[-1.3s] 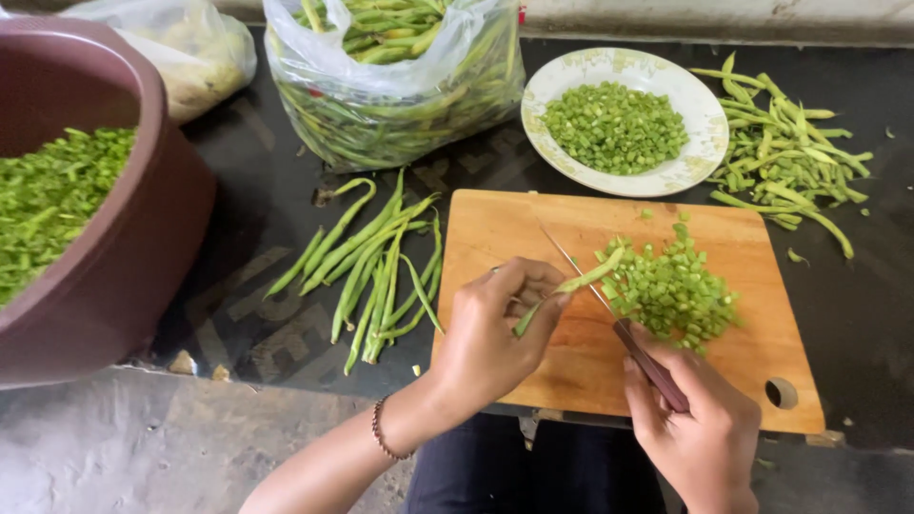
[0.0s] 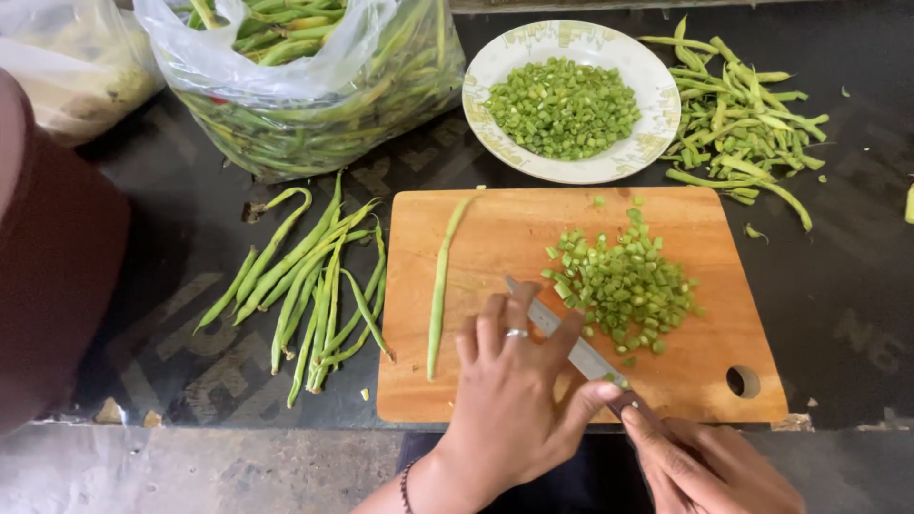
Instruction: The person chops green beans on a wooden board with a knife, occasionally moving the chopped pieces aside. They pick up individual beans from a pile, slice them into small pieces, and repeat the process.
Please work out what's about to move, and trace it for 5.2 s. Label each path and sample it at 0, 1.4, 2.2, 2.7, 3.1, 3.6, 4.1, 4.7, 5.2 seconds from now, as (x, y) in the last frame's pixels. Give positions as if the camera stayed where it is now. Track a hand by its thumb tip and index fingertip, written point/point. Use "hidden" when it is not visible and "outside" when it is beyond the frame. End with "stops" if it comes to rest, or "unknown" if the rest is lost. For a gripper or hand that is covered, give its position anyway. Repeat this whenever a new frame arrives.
knife with a reddish-brown handle: (600, 371) (541, 379) (513, 370) (477, 349) (481, 343) (479, 237) (452, 201) (882, 91) (608, 348)
green bean: (440, 283) (460, 295) (449, 303) (448, 307) (443, 323) (428, 356) (419, 363) (426, 361) (502, 325)
pale green bean end: hidden hidden hidden hidden hidden (484, 275) (459, 220) (736, 170) (736, 170)
left hand: (610, 382)/(577, 311) (438, 354)/(425, 335) (437, 344)/(425, 335) (437, 347)/(429, 336) (437, 349)/(424, 341) (438, 348)/(424, 352) (435, 349)/(419, 354) (440, 349)/(424, 354) (504, 334)/(496, 321)
right hand: (643, 424)/(645, 403) (575, 424)/(584, 386) (541, 419)/(537, 378) (496, 395)/(490, 363) (514, 394)/(520, 323) (546, 281)/(557, 257) (510, 227)/(511, 223) (827, 165)/(871, 195) (621, 411)/(637, 369)

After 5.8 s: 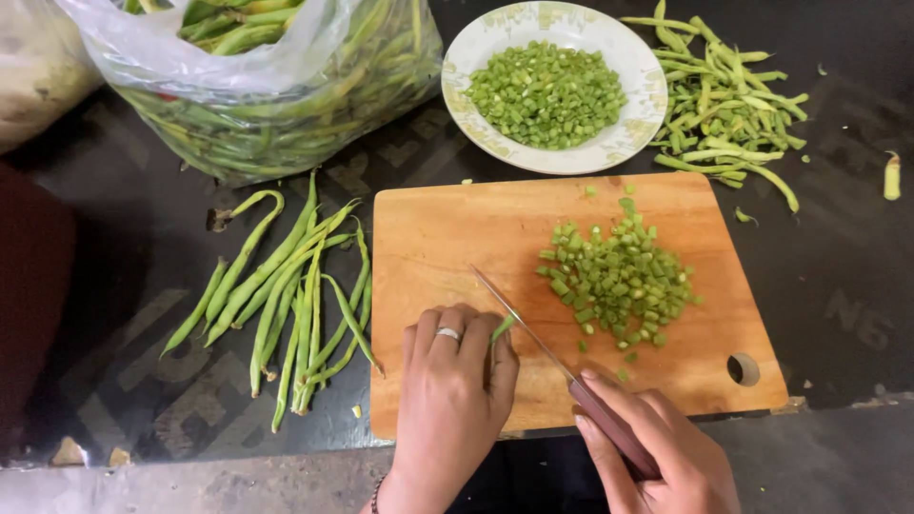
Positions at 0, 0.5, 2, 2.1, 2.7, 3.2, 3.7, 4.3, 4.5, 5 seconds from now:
knife with a reddish-brown handle: (568, 377) (566, 381) (527, 345) (524, 344) (540, 363) (520, 351) (548, 343) (564, 364) (557, 368) (545, 369)
green bean: (500, 331) (507, 325) (504, 325) (501, 323) (488, 352) (485, 348) (487, 347) (498, 337) (491, 343) (488, 345)
left hand: (501, 341)/(494, 320) (504, 343)/(502, 318) (496, 351)/(498, 337) (495, 346)/(494, 337) (498, 350)/(493, 335) (494, 353)/(492, 340) (494, 353)/(492, 335) (499, 348)/(498, 326) (499, 347)/(494, 331) (499, 347)/(494, 336)
right hand: (586, 420)/(593, 368) (585, 430)/(588, 385) (552, 388)/(548, 341) (549, 388)/(542, 341) (562, 407)/(563, 364) (545, 394)/(536, 350) (570, 397)/(569, 349) (589, 411)/(593, 357) (582, 414)/(584, 364) (568, 414)/(570, 364)

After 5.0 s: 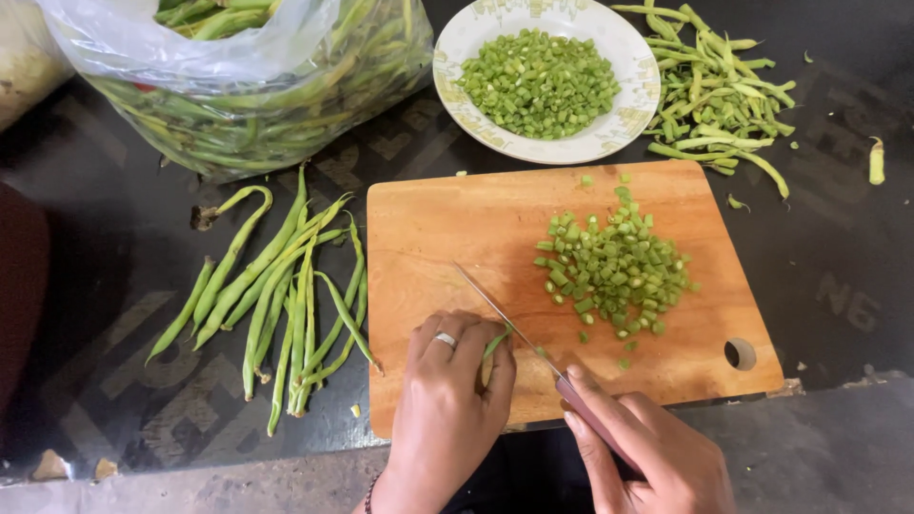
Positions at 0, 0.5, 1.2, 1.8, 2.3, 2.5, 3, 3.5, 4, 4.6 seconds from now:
knife with a reddish-brown handle: (551, 367) (533, 355) (549, 369) (528, 354) (559, 371) (551, 372) (544, 369) (546, 379) (557, 379) (544, 378)
green bean: (493, 344) (493, 344) (486, 352) (500, 340) (493, 350) (487, 356) stops
right hand: (576, 411)/(577, 361) (556, 408)/(553, 353) (572, 415)/(572, 369) (550, 400)/(548, 352) (584, 411)/(585, 372) (576, 417)/(576, 372) (566, 413)/(566, 369) (569, 425)/(565, 379) (580, 420)/(580, 375) (567, 417)/(566, 374)

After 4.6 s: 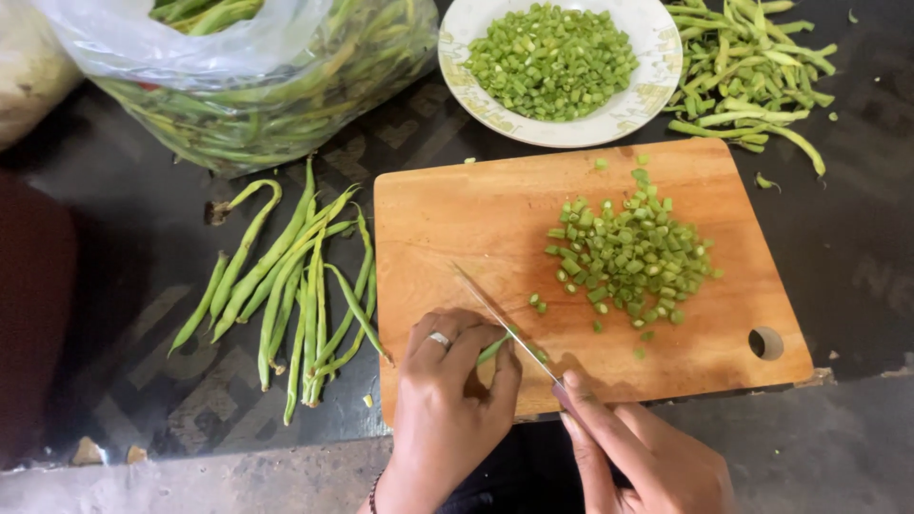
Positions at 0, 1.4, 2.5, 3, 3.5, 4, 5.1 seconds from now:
knife with a reddish-brown handle: (548, 373) (554, 371) (547, 379) (531, 367) (524, 358) (544, 373) (538, 367)
green bean: (490, 351) (488, 352) (480, 365) (490, 351) (480, 369) (480, 365) (485, 362)
left hand: (503, 352)/(500, 339) (497, 350)/(493, 342) (492, 357)/(488, 352) stops
right hand: (572, 412)/(570, 369) (578, 415)/(580, 365) (576, 419)/(572, 374) (558, 406)/(553, 361) (551, 398)/(541, 359) (575, 418)/(566, 378) (565, 410)/(561, 365)

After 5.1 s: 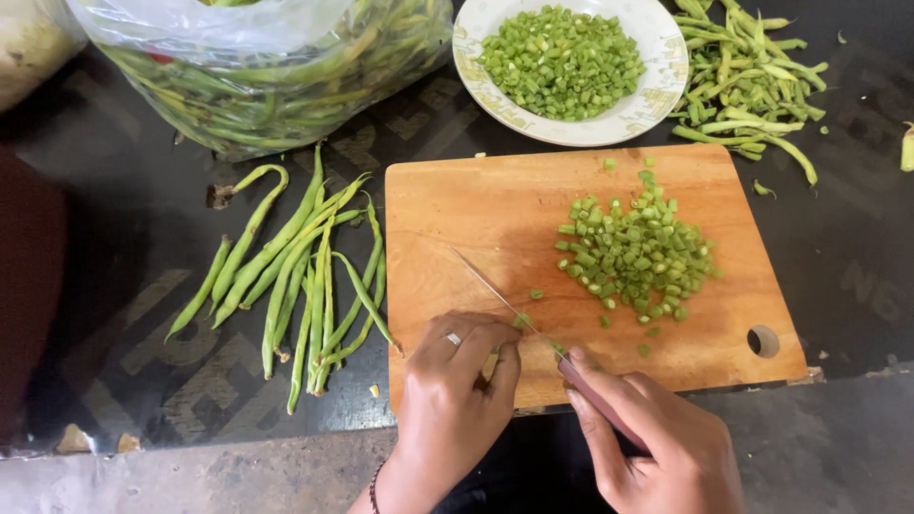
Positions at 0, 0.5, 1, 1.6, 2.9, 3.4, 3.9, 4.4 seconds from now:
knife with a reddish-brown handle: (551, 350) (532, 332) (565, 348) (560, 363) (557, 363) (559, 359) (552, 364) (544, 352)
green bean: (500, 344) (504, 336) (500, 350) (497, 350) (515, 339) (513, 338) (516, 335) hidden
right hand: (577, 392)/(576, 347) (558, 375)/(550, 330) (593, 391)/(587, 352) (585, 405)/(584, 354) (580, 407)/(580, 360) (584, 398)/(583, 351) (580, 405)/(580, 354) (574, 390)/(565, 341)

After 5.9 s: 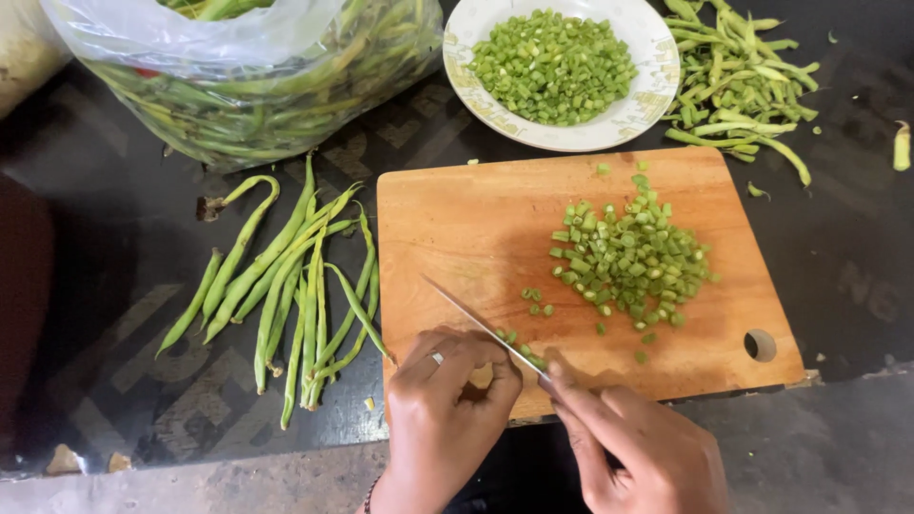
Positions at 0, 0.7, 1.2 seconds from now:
knife with a reddish-brown handle: (531, 367) (643, 319) (661, 318)
left hand: (503, 356)/(498, 355) (502, 360)/(498, 360) (491, 346)/(492, 325)
right hand: (565, 408)/(554, 356) (650, 369)/(667, 320) (679, 368)/(696, 319)

